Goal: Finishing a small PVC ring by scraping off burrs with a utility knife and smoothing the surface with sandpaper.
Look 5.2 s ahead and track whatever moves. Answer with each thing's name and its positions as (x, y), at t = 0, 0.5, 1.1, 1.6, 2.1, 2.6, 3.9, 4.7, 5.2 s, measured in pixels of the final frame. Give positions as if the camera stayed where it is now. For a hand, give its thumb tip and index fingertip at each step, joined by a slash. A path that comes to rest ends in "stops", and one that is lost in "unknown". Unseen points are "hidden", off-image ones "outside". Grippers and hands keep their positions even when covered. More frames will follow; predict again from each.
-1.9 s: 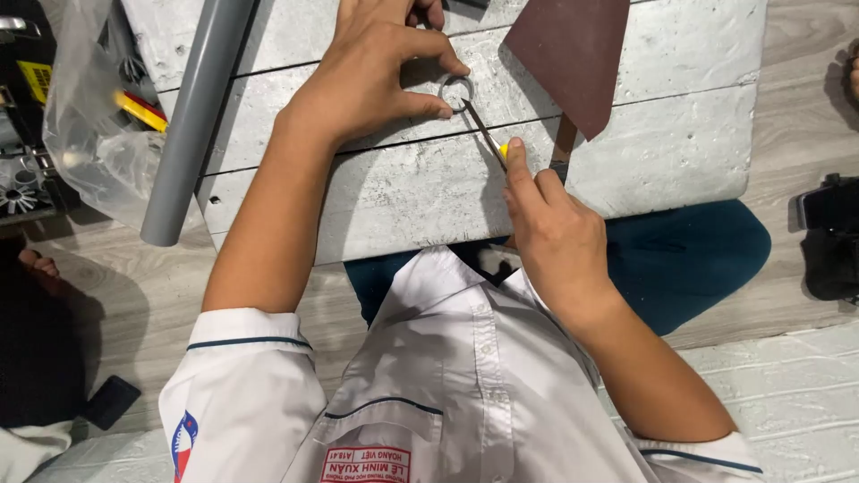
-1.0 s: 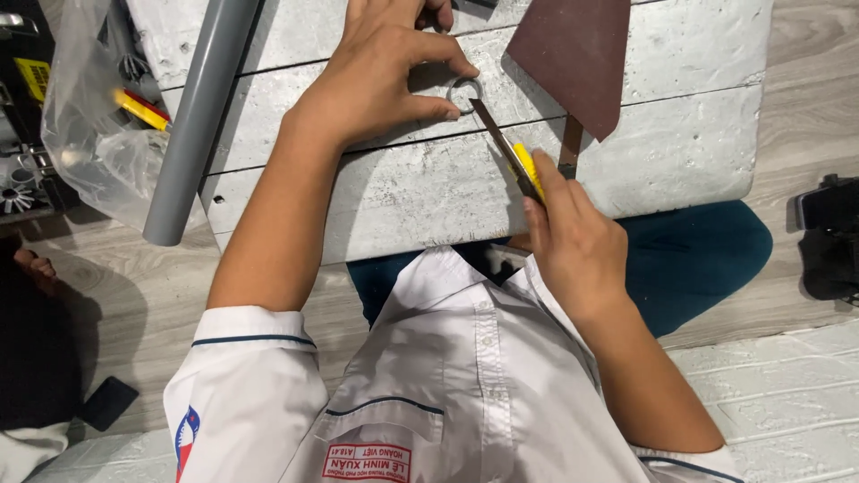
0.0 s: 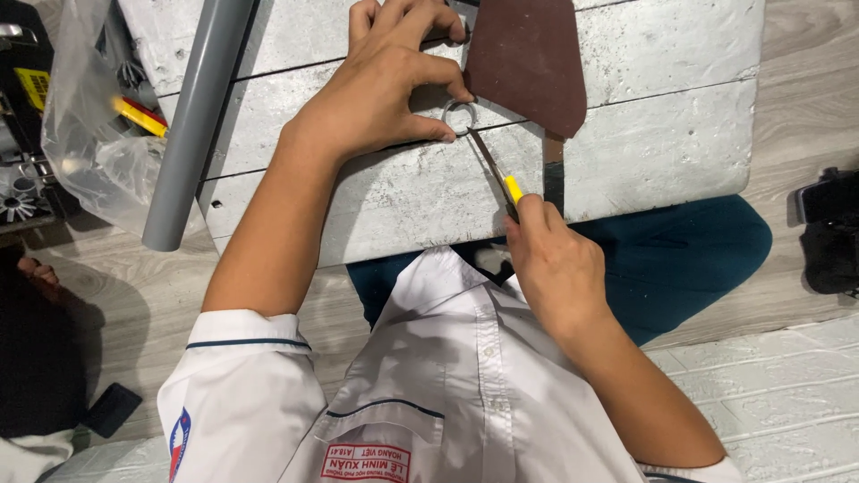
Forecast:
small gray PVC ring: (459, 118) (452, 92) stops
yellow utility knife: (513, 192) (508, 163) (502, 162) (502, 159) (499, 158) (534, 194) (494, 164) (507, 165) (501, 167)
left hand: (454, 146)/(459, 104) (445, 117)/(457, 77) (449, 118)/(456, 82) (447, 115)/(455, 75) stops
right hand: (506, 221)/(531, 227) (508, 194)/(529, 195) (500, 194)/(524, 187) (498, 195)/(521, 190) (495, 195)/(520, 190) (523, 215)/(550, 203) (505, 200)/(508, 160) (523, 183)/(520, 154) (512, 194)/(515, 156)

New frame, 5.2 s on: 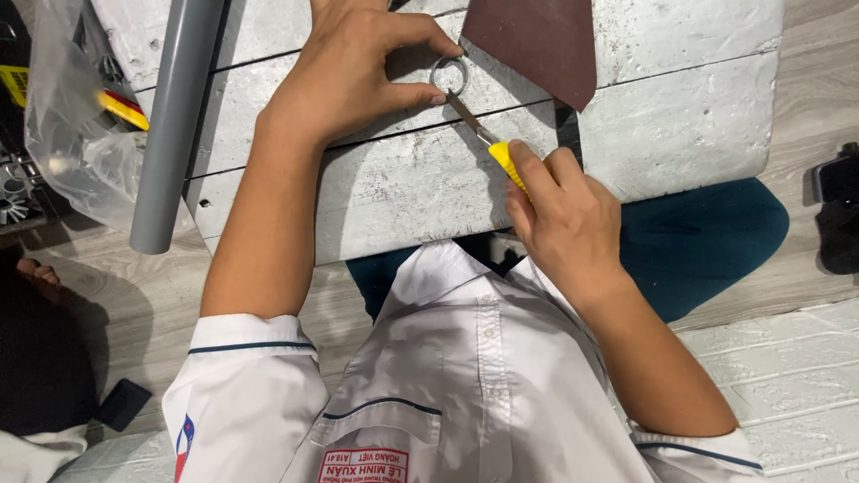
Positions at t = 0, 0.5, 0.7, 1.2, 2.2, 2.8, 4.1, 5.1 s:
yellow utility knife: (502, 157) (502, 156) (502, 156) (497, 158) (496, 152) (495, 148) (533, 159) (521, 147)
left hand: (442, 101)/(450, 54) (445, 100)/(452, 55) (443, 98)/(453, 53) (452, 97)/(453, 60) (450, 95)/(447, 63) (445, 96)/(448, 59) (457, 108)/(455, 64) (458, 108)/(447, 62)
right hand: (514, 186)/(516, 146) (514, 184)/(516, 146) (513, 186)/(517, 146) (512, 190)/(513, 149) (514, 184)/(512, 144) (517, 172)/(509, 140) (543, 174)/(541, 155) (531, 168)/(540, 141)

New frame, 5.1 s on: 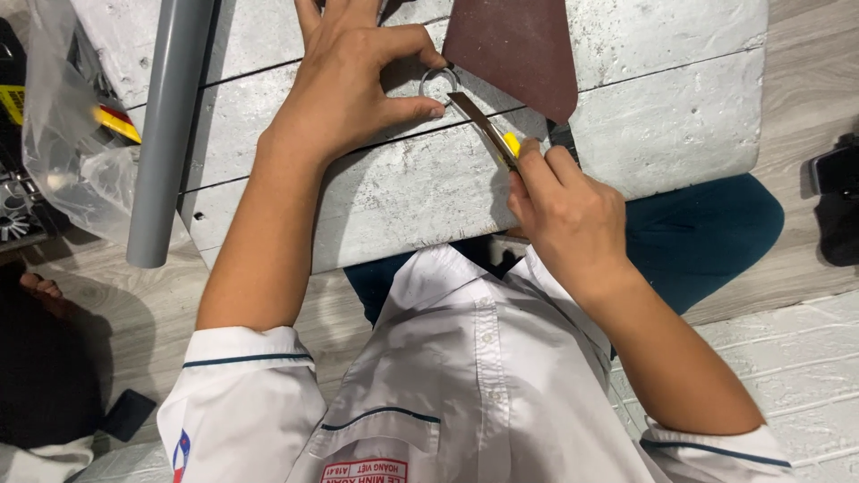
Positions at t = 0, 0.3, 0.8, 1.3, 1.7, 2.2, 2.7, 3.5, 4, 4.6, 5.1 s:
yellow utility knife: (509, 150) (508, 152) (504, 148) (539, 151) (500, 158) (499, 158) (495, 152) (493, 142) (507, 155) (503, 152) (490, 135)
right hand: (520, 171)/(527, 144) (522, 169)/(527, 147) (510, 170)/(516, 153) (539, 168)/(553, 152) (510, 186)/(518, 156) (512, 186)/(520, 160) (517, 175)/(526, 176) (514, 160)/(512, 145) (520, 180)/(524, 159) (519, 173)/(523, 157) (514, 149)/(520, 156)

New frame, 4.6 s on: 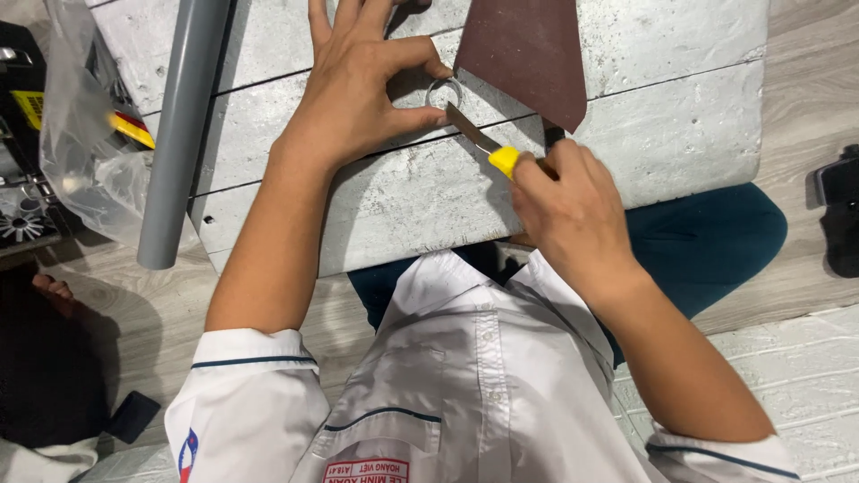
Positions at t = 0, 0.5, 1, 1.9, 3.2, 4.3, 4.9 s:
yellow utility knife: (506, 161) (493, 144) (508, 156) (531, 160) (504, 174) (519, 184) (513, 164)
right hand: (522, 181)/(526, 166) (517, 158)/(522, 165) (526, 167)/(529, 156) (527, 174)/(536, 168) (510, 170)/(526, 180) (516, 169)/(521, 184) (518, 180)/(533, 175)

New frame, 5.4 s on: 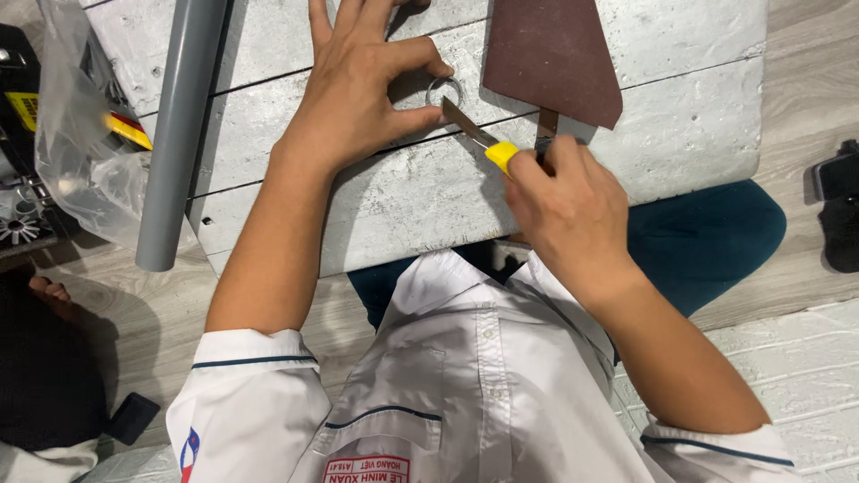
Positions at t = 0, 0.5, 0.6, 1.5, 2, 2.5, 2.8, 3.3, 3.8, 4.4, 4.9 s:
small gray PVC ring: (444, 94) (443, 97) (444, 95) (425, 104) (432, 94) (431, 101) (432, 101) (432, 88) stops
yellow utility knife: (505, 157) (513, 155) (532, 155) (665, 100) (655, 111) stops
hacksaw blade with black taped handle: (546, 123) (546, 123) (546, 123) (546, 123) (544, 159) (609, 144) (704, 37) (516, 157) (514, 178) (510, 167) (509, 169)
left hand: (445, 117)/(440, 79) (447, 120)/(436, 81) (451, 118)/(434, 81) (429, 133)/(434, 82) (432, 117)/(438, 80) (432, 130)/(437, 89) (435, 129)/(437, 90) (440, 114)/(432, 74) stops
right hand: (520, 170)/(529, 172) (520, 174)/(544, 164) (528, 170)/(554, 158) (650, 107)/(680, 96) (515, 192)/(572, 168) (624, 173)/(625, 145) (663, 162)/(663, 167) (572, 241)/(575, 238) (575, 257)/(577, 257) (572, 251)/(579, 257) (571, 254)/(571, 254)

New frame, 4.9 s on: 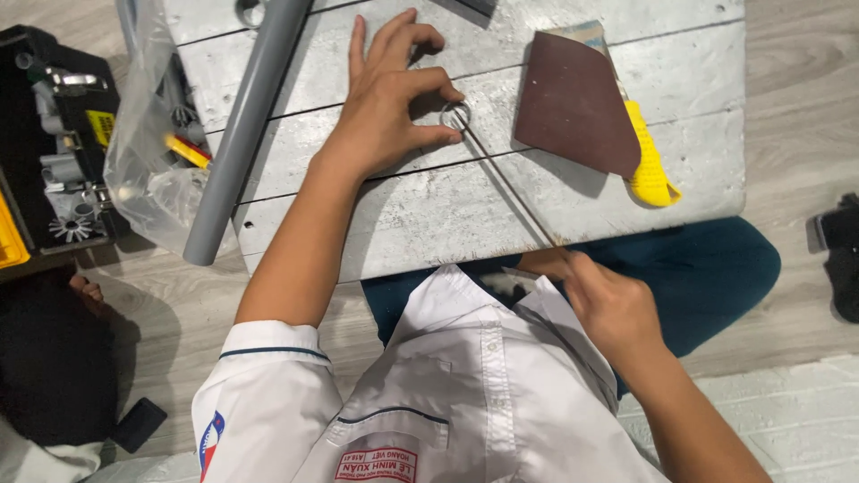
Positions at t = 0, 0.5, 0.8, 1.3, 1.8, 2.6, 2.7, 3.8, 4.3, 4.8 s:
small gray PVC ring: (455, 118) (456, 117) (455, 116) (441, 118) (432, 144) (475, 158) (476, 158) (470, 117) (487, 148) (436, 137)
maroon sandpaper sheet: (574, 103) (574, 103) (574, 103) (574, 103) (574, 103) (574, 103) (574, 103) (524, 72) outside (528, 92)
hacksaw blade with black taped handle: (518, 195) (525, 203) (524, 200) (593, 179) (505, 171) (489, 119) stops
left hand: (462, 141)/(451, 110) (463, 142)/(452, 111) (464, 141)/(451, 108) (446, 149)/(443, 102) (431, 175)/(440, 124) (484, 193)/(479, 141) (484, 186)/(480, 138) (490, 146)/(461, 89) (499, 178)/(488, 126) (432, 172)/(448, 98)
right hand: (574, 276)/(574, 275) (578, 281)/(581, 283) (575, 278)/(582, 286) (620, 273)/(620, 267) (538, 239)/(553, 233) (480, 176)/(489, 170) (523, 132)/(510, 148) (481, 113)/(476, 118) (554, 35)/(524, 91) (588, 102)/(604, 70)

